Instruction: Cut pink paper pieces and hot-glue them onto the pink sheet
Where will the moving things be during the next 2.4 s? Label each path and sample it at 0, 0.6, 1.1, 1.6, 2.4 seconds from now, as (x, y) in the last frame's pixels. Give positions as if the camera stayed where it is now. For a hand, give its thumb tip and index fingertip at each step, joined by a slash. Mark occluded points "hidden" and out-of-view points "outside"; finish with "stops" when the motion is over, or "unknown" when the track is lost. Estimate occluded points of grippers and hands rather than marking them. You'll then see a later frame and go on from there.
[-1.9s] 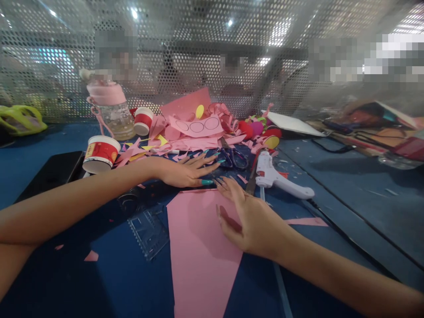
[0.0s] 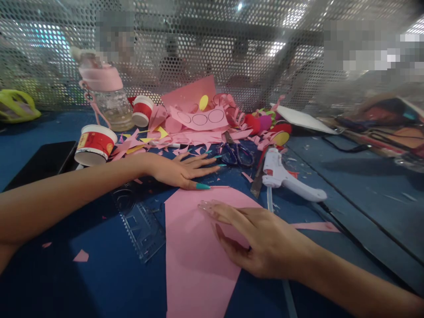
left hand: (205, 190)/(221, 169) (203, 188)/(222, 169) (201, 186)/(219, 163) (203, 188)/(221, 166) (210, 159)/(204, 162)
right hand: (224, 234)/(204, 212) (227, 234)/(206, 211) (223, 212)/(224, 174) (223, 215)/(222, 180) (228, 216)/(225, 184)

